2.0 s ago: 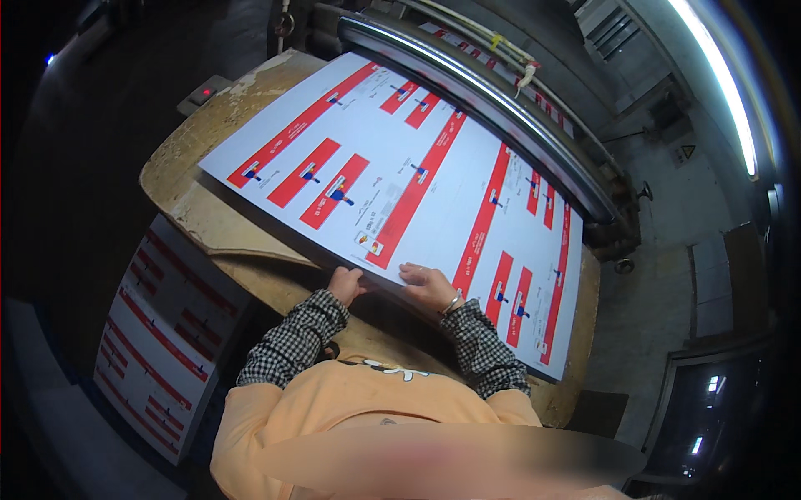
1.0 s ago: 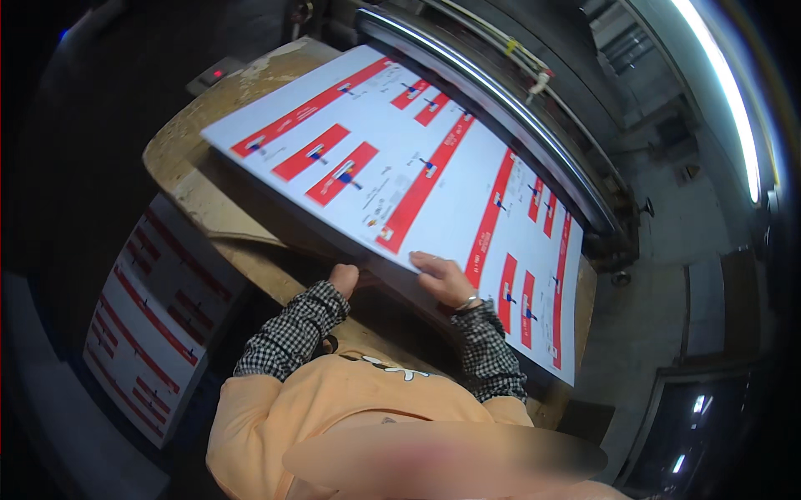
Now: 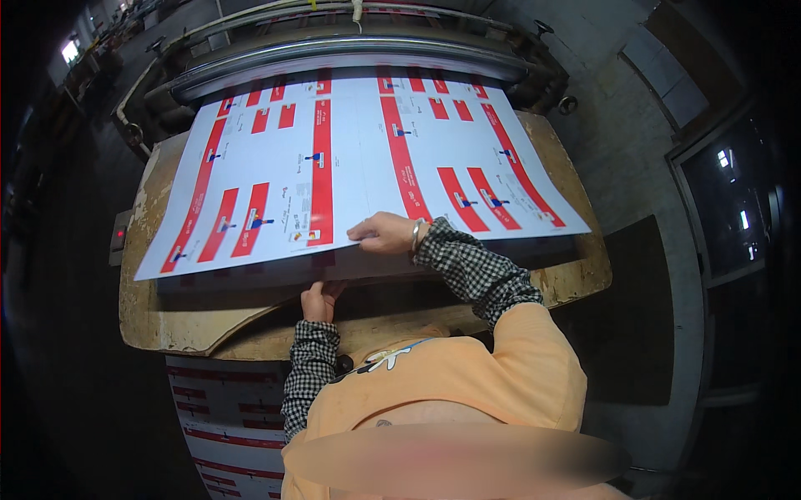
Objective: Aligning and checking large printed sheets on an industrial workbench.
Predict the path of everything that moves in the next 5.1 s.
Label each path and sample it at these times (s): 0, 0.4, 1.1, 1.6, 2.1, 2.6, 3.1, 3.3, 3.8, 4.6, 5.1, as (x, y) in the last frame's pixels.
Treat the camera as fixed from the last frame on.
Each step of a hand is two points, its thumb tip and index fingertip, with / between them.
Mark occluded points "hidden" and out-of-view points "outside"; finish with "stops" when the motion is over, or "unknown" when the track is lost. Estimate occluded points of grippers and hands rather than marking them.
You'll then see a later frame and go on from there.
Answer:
stack of red and white printed sheets: (357, 266) (357, 266) (357, 266) (348, 177) (366, 162) (365, 154) (359, 160) (349, 156) (362, 162) (364, 172) (398, 164)
red and white printed sheet: (358, 156) (361, 157) (356, 84) hidden hidden hidden hidden hidden hidden hidden hidden
left hand: (321, 277)/(328, 266) (320, 275)/(327, 265) (326, 270)/(331, 264) (324, 258)/(332, 250) (319, 268)/(322, 257) (154, 257)/(154, 264) (153, 259)/(162, 267) (156, 299)/(168, 296) (168, 306)/(186, 307) (332, 281)/(342, 276) (332, 277)/(342, 275)
right hand: (366, 248)/(355, 241) (371, 267)/(360, 256) (370, 266)/(357, 240) (521, 207)/(534, 210) (568, 226)/(561, 234) (584, 202)/(587, 206) (595, 205)/(589, 212) (602, 212)/(589, 215) (598, 226)/(588, 239) (584, 228)/(574, 245) (583, 226)/(574, 245)

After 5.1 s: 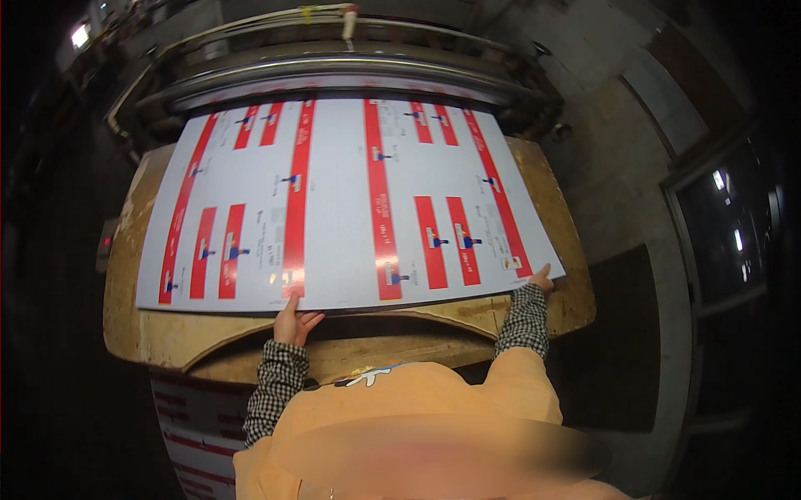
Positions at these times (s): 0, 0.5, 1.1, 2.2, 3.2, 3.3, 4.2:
stack of red and white printed sheets: (338, 194) (308, 201) (284, 313) stops
red and white printed sheet: hidden hidden hidden hidden (330, 229) (330, 229) (321, 172)
left hand: (285, 297)/(296, 298) (294, 294)/(301, 295) (303, 302)/(305, 295) (300, 299)/(307, 294) stops
right hand: (536, 256)/(528, 276) (538, 260)/(533, 273) (339, 306)/(326, 277) (336, 312)/(313, 275) (322, 278)/(317, 251) (324, 286)/(315, 256) (328, 274)/(319, 262)

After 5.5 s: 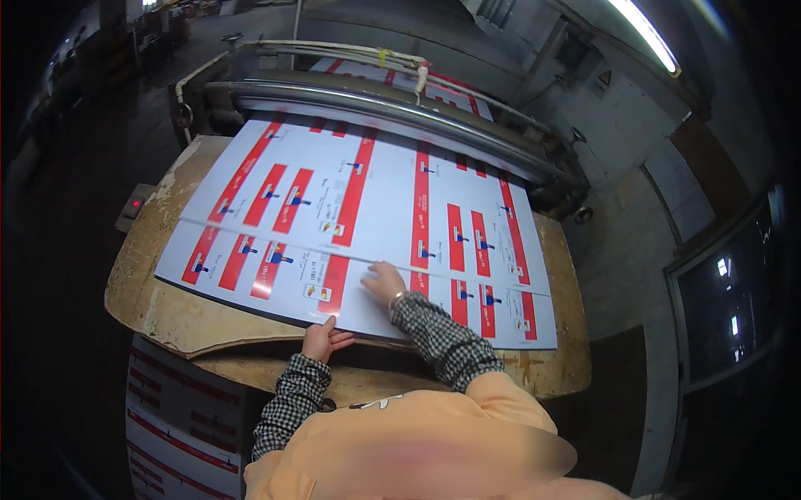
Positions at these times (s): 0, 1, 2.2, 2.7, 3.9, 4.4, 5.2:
red and white printed sheet: (369, 294) (386, 208) hidden hidden hidden hidden hidden
red and white printed sheet: hidden (357, 317) (389, 201) (399, 156) hidden hidden hidden
red and white printed sheet: hidden hidden (358, 306) (385, 222) (401, 156) hidden hidden
right hand: (362, 286)/(368, 270) (368, 301)/(363, 290) (366, 297)/(368, 283) (372, 314)/(363, 299) (372, 313)/(365, 301) (370, 310)/(365, 299) (380, 314)/(369, 300)

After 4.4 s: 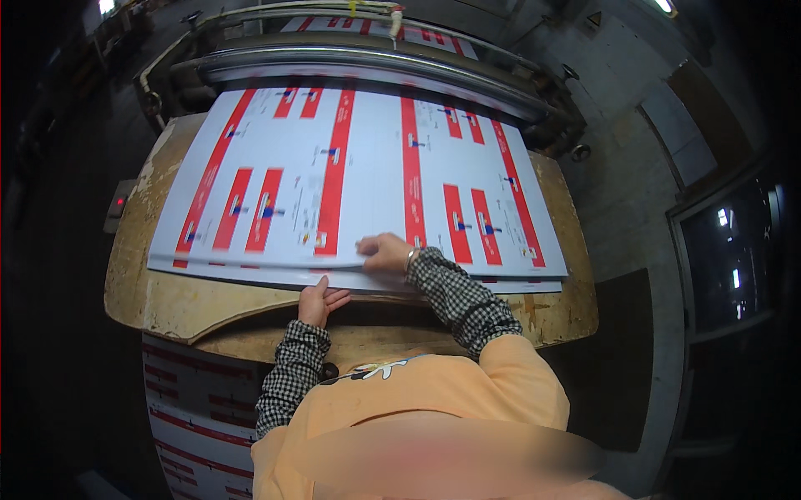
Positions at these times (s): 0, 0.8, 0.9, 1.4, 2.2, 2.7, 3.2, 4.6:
red and white printed sheet: hidden (361, 168) (365, 169) (373, 125) hidden hidden hidden hidden
red and white printed sheet: hidden hidden hidden (368, 219) (373, 172) (371, 118) hidden hidden
left hand: (323, 278)/(333, 278) (327, 284)/(335, 279) (329, 281)/(336, 276) (330, 277)/(335, 275) (325, 276)/(336, 276) (331, 278)/(337, 274) (339, 281)/(341, 274) (341, 285)/(344, 278)
right hand: (367, 263)/(362, 252) (377, 266)/(365, 253) (379, 275)/(367, 262) (358, 268)/(354, 237) (371, 281)/(362, 267) (362, 291)/(352, 255) (371, 290)/(361, 244) (366, 289)/(353, 251)

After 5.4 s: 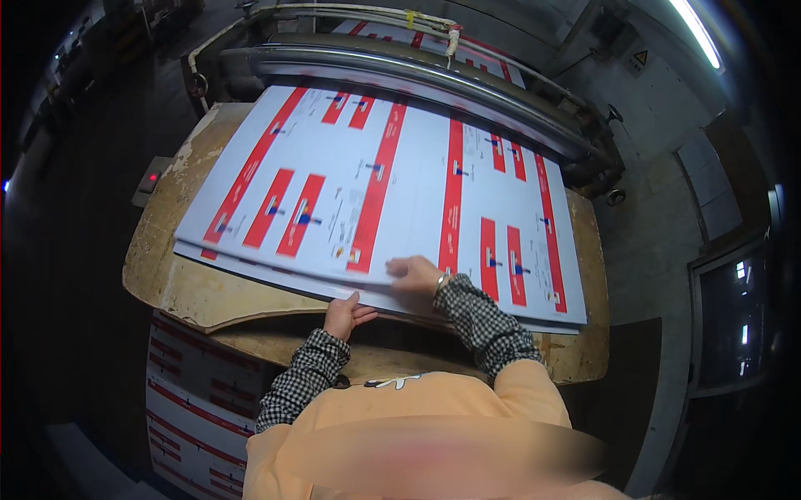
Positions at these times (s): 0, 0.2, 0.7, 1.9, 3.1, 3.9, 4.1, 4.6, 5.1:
red and white printed sheet: (416, 179) (426, 153) hidden hidden hidden hidden hidden hidden hidden
red and white printed sheet: hidden (402, 244) (416, 186) (420, 122) hidden hidden hidden hidden hidden
red and white printed sheet: hidden hidden hidden (408, 187) (426, 114) hidden hidden hidden hidden
red and white printed sheet: hidden hidden hidden hidden (413, 184) (459, 173) (459, 173) hidden hidden
red and white printed sheet: hidden hidden hidden hidden hidden (391, 262) (391, 262) (412, 186) (422, 171)
left hand: (357, 296)/(367, 294) (360, 293)/(367, 293) (362, 299)/(370, 296) (365, 300)/(372, 294) (365, 301)/(371, 297) (343, 288)/(351, 288) (343, 292)/(347, 289) (346, 294)/(354, 287) (365, 300)/(371, 296)
right hand: (395, 281)/(392, 267) (388, 267)/(395, 244) (401, 285)/(392, 269) (404, 281)/(395, 266) (404, 290)/(397, 273) (377, 269)/(383, 246) (369, 304)/(368, 268) (389, 278)/(384, 267) (392, 271)/(397, 250)

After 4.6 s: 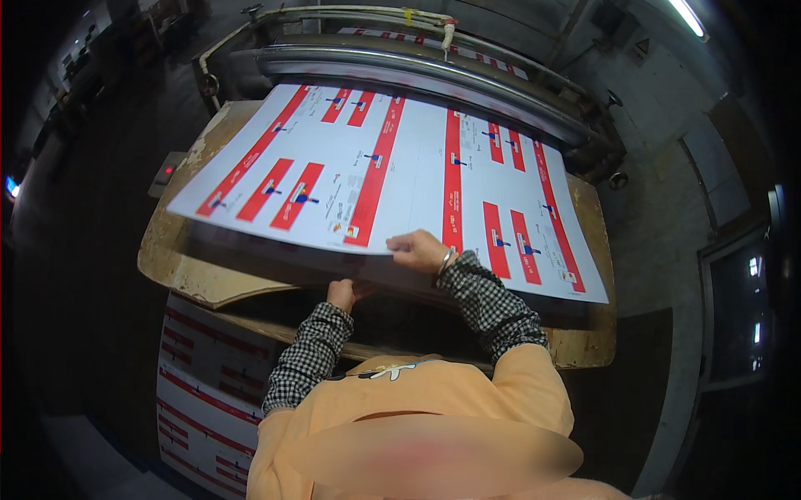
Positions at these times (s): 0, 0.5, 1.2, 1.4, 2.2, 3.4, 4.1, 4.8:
red and white printed sheet: hidden (408, 258) (420, 161) (420, 170) (436, 102) hidden hidden hidden
red and white printed sheet: hidden hidden hidden hidden hidden (411, 221) (416, 238) (422, 175)
left hand: (355, 275)/(363, 270) (374, 281)/(380, 278) (355, 278)/(365, 276) (358, 278)/(366, 275) (372, 278)/(374, 274) (368, 277)/(371, 270) stops
right hand: (396, 256)/(391, 247) (400, 254)/(405, 234) (395, 257)/(392, 246) (388, 274)/(387, 259) (401, 267)/(395, 254) (396, 279)/(392, 247) (391, 272)/(391, 263) (396, 263)/(395, 255)

